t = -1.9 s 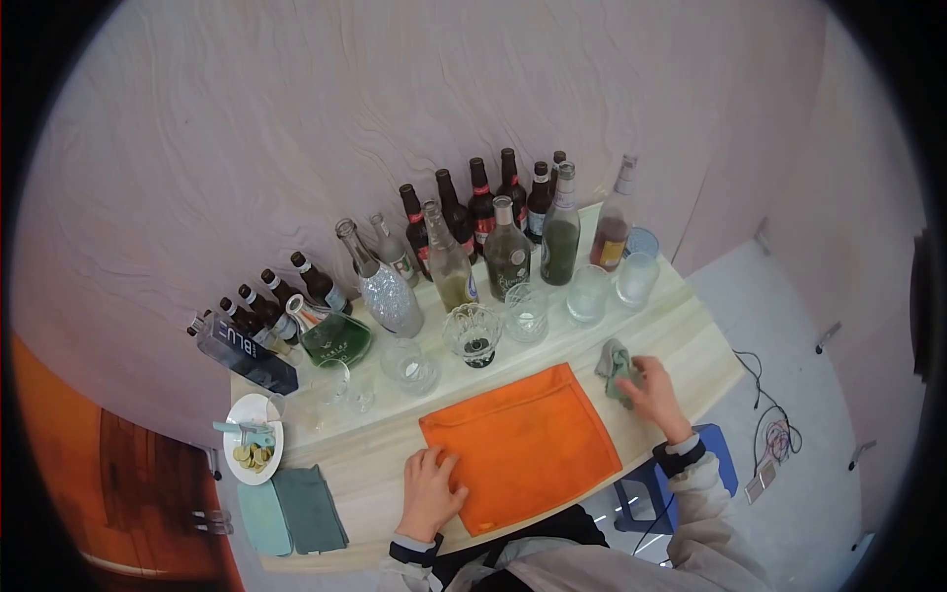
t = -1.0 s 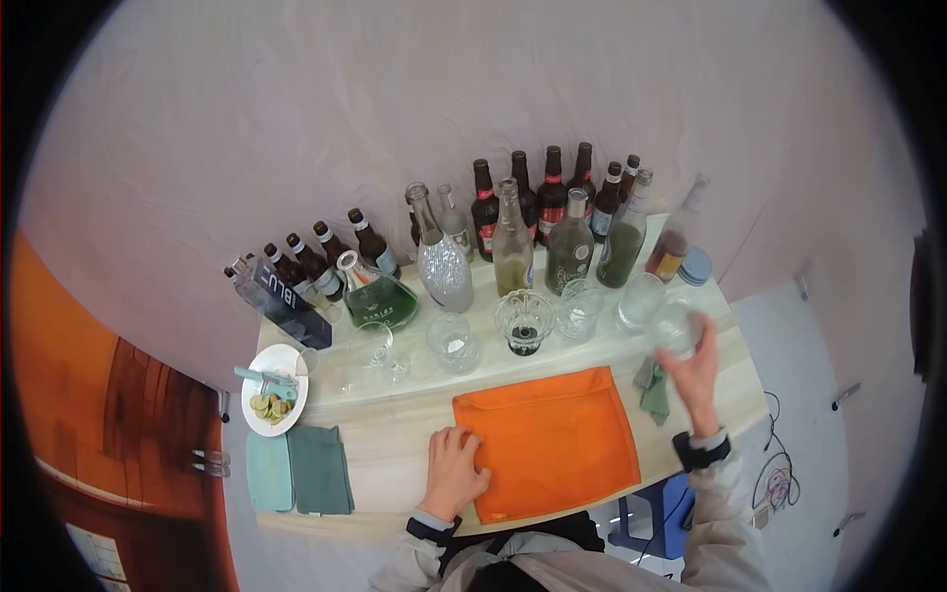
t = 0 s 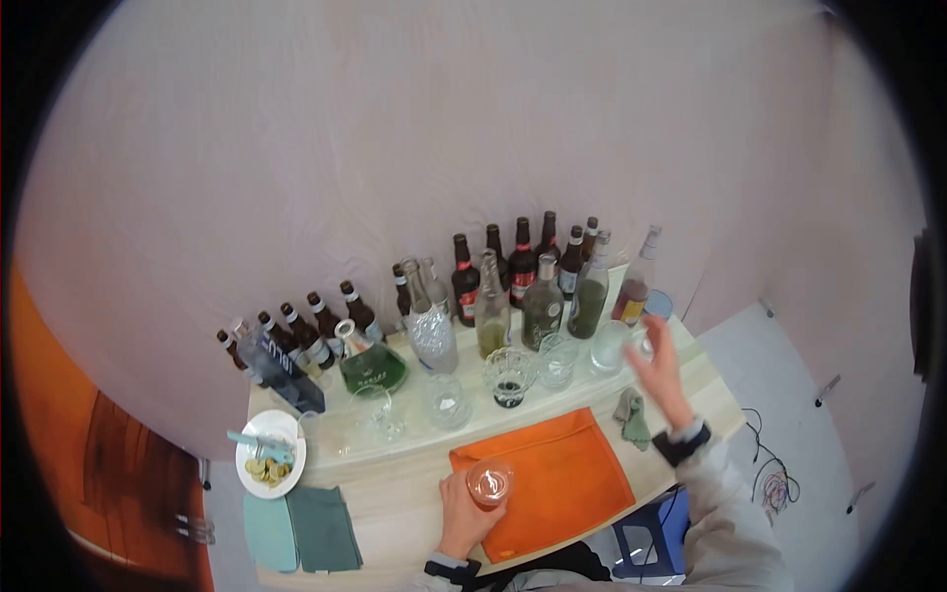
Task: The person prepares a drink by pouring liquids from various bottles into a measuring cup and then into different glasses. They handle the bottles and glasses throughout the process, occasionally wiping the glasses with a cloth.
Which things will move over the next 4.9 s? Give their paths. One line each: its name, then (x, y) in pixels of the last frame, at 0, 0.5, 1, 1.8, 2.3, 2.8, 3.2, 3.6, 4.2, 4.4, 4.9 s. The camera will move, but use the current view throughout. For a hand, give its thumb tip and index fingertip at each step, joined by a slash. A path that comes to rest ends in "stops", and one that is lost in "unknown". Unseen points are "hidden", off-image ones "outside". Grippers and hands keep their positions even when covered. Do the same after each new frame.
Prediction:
tall clear glass: (488, 482) (487, 485) (489, 486) (502, 493) (497, 495) (502, 493) (506, 493) (506, 495) (496, 501) (500, 502) (511, 504)
clear bottle of red drink with yellow label: (636, 287) (635, 287) (673, 267) (622, 436) (626, 422) (633, 416) (638, 414) (639, 415) (622, 435) stops
left hand: (504, 500)/(480, 473) (503, 508)/(474, 474) (504, 505)/(473, 470) (526, 505)/(492, 469) (522, 506)/(487, 471) (523, 506)/(490, 469) (526, 506)/(493, 471) (526, 507)/(493, 470) (523, 511)/(487, 471) (527, 516)/(492, 473) (536, 521)/(504, 477)
right hand: (621, 352)/(645, 318) (633, 242)/(634, 250) (669, 212)/(668, 230) (562, 464)/(570, 457) (560, 467)/(566, 454) (567, 465)/(571, 450) (571, 465)/(573, 450) (570, 464)/(573, 451) (564, 470)/(570, 460) (566, 470)/(573, 461) (572, 471)/(580, 463)

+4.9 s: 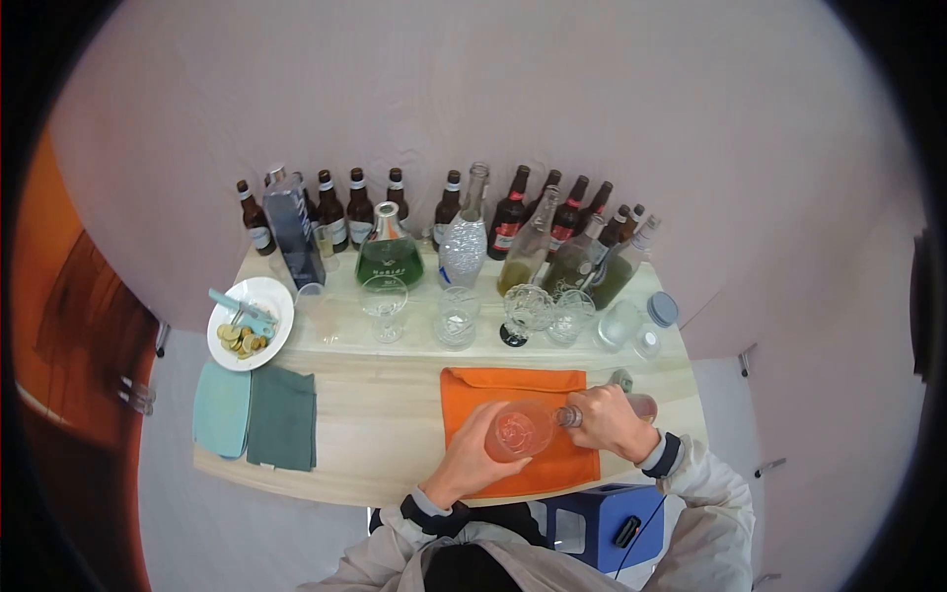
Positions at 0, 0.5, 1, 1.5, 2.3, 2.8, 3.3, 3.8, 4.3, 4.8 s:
tall clear glass: (519, 431) (477, 425) (470, 430) (473, 429) (478, 426) (555, 410) (663, 335) stops
clear bottle of red drink with yellow label: (617, 411) (694, 341) (657, 281) stops
left hand: (528, 459)/(510, 403) (485, 451)/(466, 410) (478, 457)/(453, 415) (481, 455)/(456, 412) (455, 462)/(445, 426) (441, 477)/(436, 457) (434, 477)/(432, 462) stops
right hand: (568, 421)/(578, 415) (703, 287)/(700, 301) (678, 239)/(671, 250) (671, 236)/(667, 248) (474, 460)/(503, 400) (536, 434)/(565, 397) (653, 339)/(676, 330) (651, 335)/(672, 326) (642, 353)/(674, 348) (609, 328)/(638, 312)

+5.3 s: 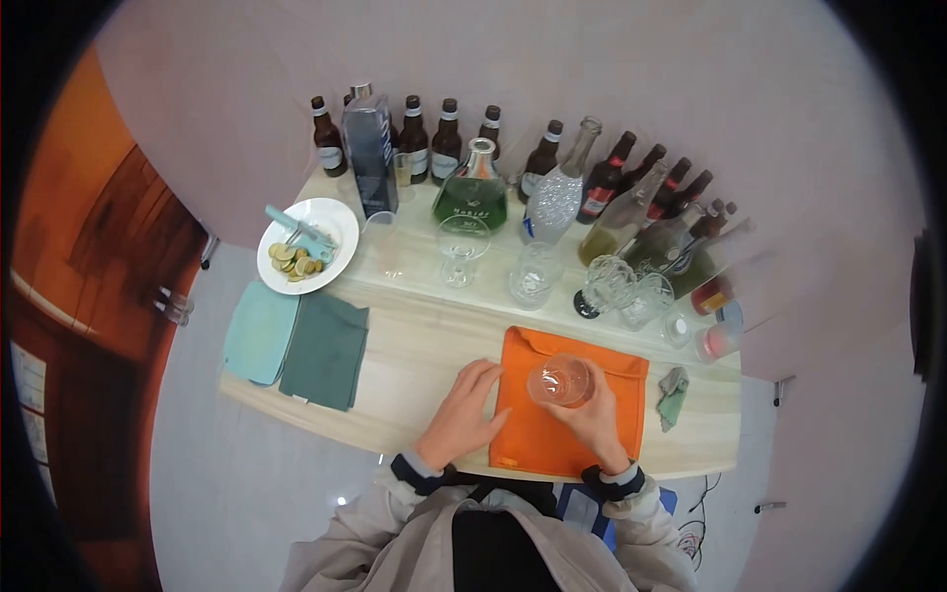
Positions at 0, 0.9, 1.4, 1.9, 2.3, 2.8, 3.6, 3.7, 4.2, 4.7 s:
clear rounded tumbler: (561, 383) (548, 377) (542, 376) (545, 375) (609, 379) (606, 387) (602, 386) (603, 385) (605, 383) (554, 378)
slim clear bottle of green drink: (703, 262) (703, 262) (699, 264) (743, 290) (702, 384) (711, 387) (711, 385) (713, 385) (689, 392) (732, 323)
left hand: (504, 413)/(500, 371) (555, 411)/(554, 349) (553, 410)/(552, 354) (557, 405)/(556, 351) (617, 418)/(618, 342) (610, 424)/(616, 356) (606, 423)/(611, 352) (608, 422)/(613, 351) (618, 425)/(619, 351) (570, 412)/(565, 355)
right hand: (544, 403)/(575, 360) (617, 391)/(653, 348) (712, 229)/(720, 237) (748, 263)/(752, 269) (667, 388)/(676, 374) (660, 395)/(666, 380) (659, 391)/(663, 378) (662, 391)/(666, 376) (652, 390)/(661, 377) (747, 289)/(751, 290)

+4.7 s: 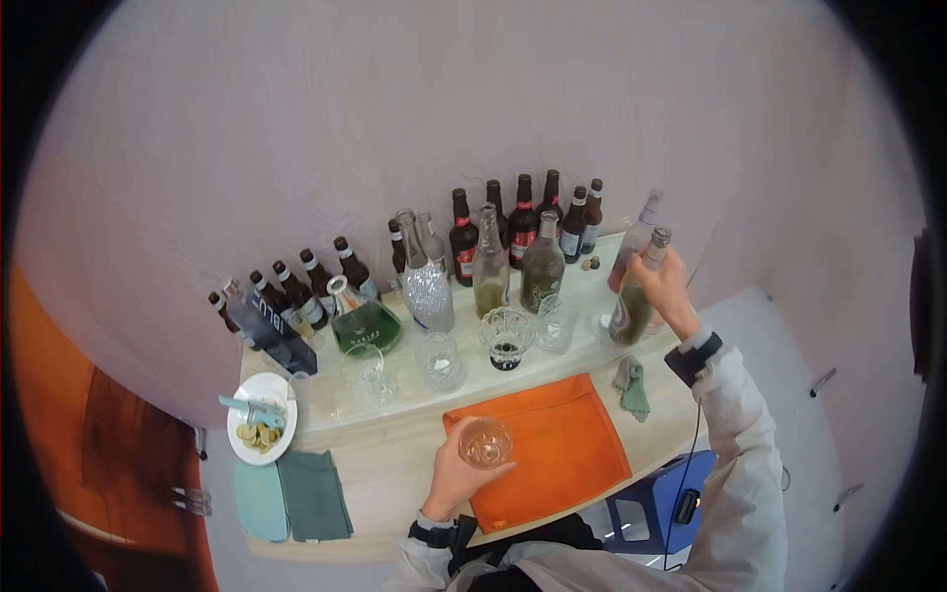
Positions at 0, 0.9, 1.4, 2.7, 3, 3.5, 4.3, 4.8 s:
clear rounded tumbler: (484, 444) (496, 439) (519, 438) (614, 314) stops
slim clear bottle of green drink: (638, 296) (594, 261) stops
patterned clear glass tumbler: (555, 323) (555, 323) (555, 323) (555, 323) (555, 323) (571, 325) (467, 439) (467, 437)
left hand: (512, 465)/(485, 421) (525, 456)/(498, 413) (545, 461)/(514, 411) (447, 457)/(441, 451) (447, 458)/(442, 451) (450, 459)/(442, 450) (493, 464)/(459, 417) (494, 461)/(465, 418)
right hand: (632, 258)/(640, 255) (590, 235)/(600, 221) (522, 471)/(536, 400) (601, 329)/(628, 297) (567, 344)/(597, 290) (555, 343)/(585, 303) (554, 268)/(571, 240) (536, 233)/(540, 244)

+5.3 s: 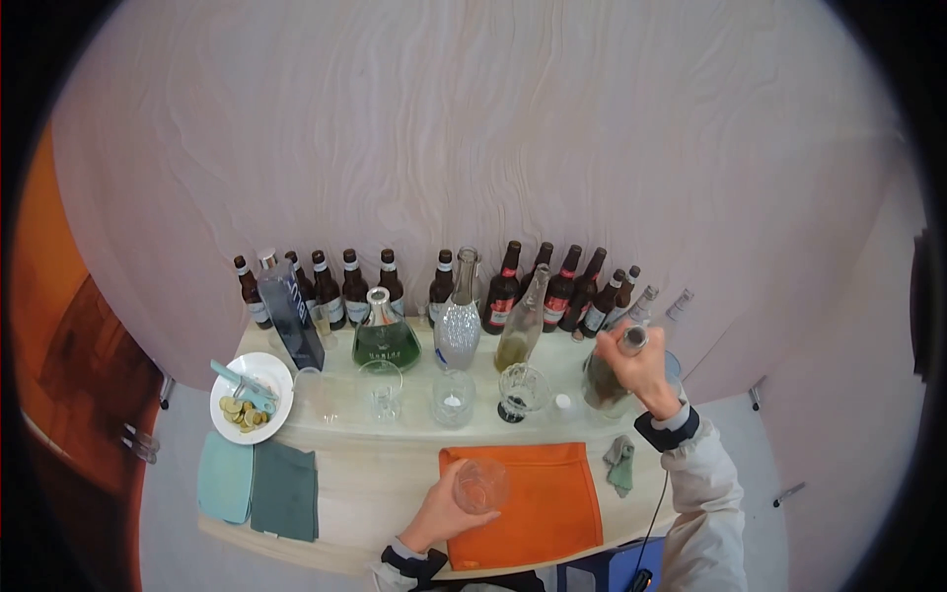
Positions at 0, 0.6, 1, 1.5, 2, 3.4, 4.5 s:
patterned clear glass tumbler: (479, 487) (509, 511) (511, 505) (508, 502) (508, 503) (492, 498) (479, 497)
wide glass bottle of olive-green drink: (610, 374) (588, 497) (600, 487) (610, 477) (612, 474) (602, 477) (573, 347)
left hand: (496, 512)/(469, 462) (514, 540)/(499, 485) (513, 534)/(498, 480) (510, 527)/(493, 478) (511, 526)/(493, 478) (501, 527)/(482, 472) (498, 517)/(482, 472)
right hand: (599, 336)/(608, 347) (550, 512)/(562, 509) (556, 503)/(562, 500) (556, 498)/(562, 492) (554, 495)/(564, 491) (574, 456)/(586, 456) (577, 304)/(579, 313)

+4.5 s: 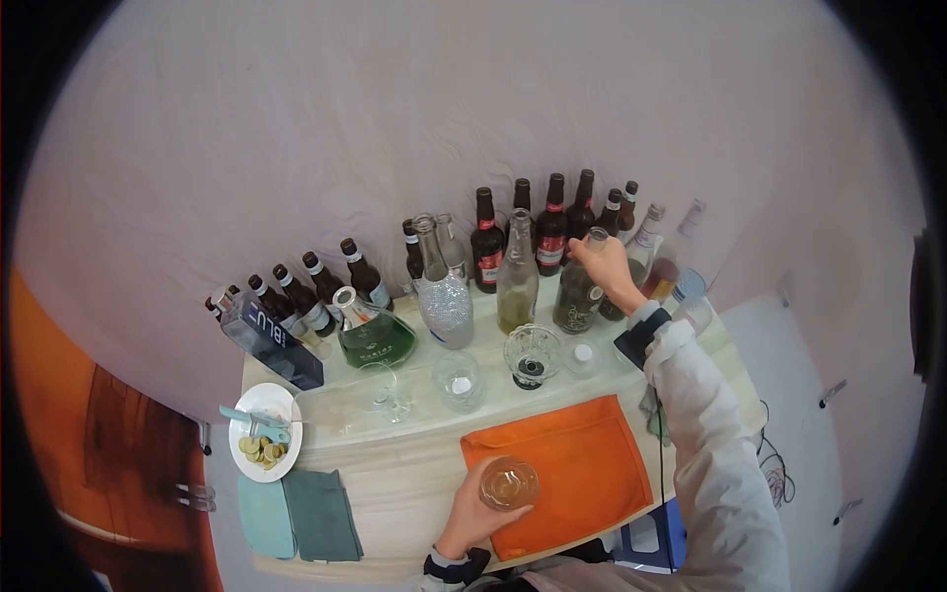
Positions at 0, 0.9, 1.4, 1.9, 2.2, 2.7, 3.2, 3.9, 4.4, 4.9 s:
patterned clear glass tumbler: (509, 485) (551, 479) (597, 343) stops
glass goblet with black base: (531, 357) (531, 357) (531, 357) (531, 357) (531, 357) (529, 353) (495, 466) (490, 474) (509, 486) (535, 488)
clear bottle of yellow drink: (516, 278) (516, 278) (516, 278) (516, 278) (516, 278) (516, 278) (516, 278) (509, 313) (604, 444) (660, 426)
left hand: (531, 506)/(505, 460) (560, 502)/(534, 449) (509, 496)/(495, 472) (491, 492)/(482, 476) (490, 491)/(487, 491) (494, 492)/(484, 472) (517, 492)/(480, 447) (508, 503)/(471, 454) (525, 520)/(488, 472) (548, 524)/(511, 472)
right hand: (573, 242)/(578, 251) (544, 514)/(552, 456) (582, 367)/(611, 327) (579, 365)/(605, 325) (564, 403)/(608, 342) (518, 384)/(538, 314) (522, 397)/(523, 339) (483, 263)/(492, 277) (549, 463)/(560, 455) (597, 463)/(589, 450)

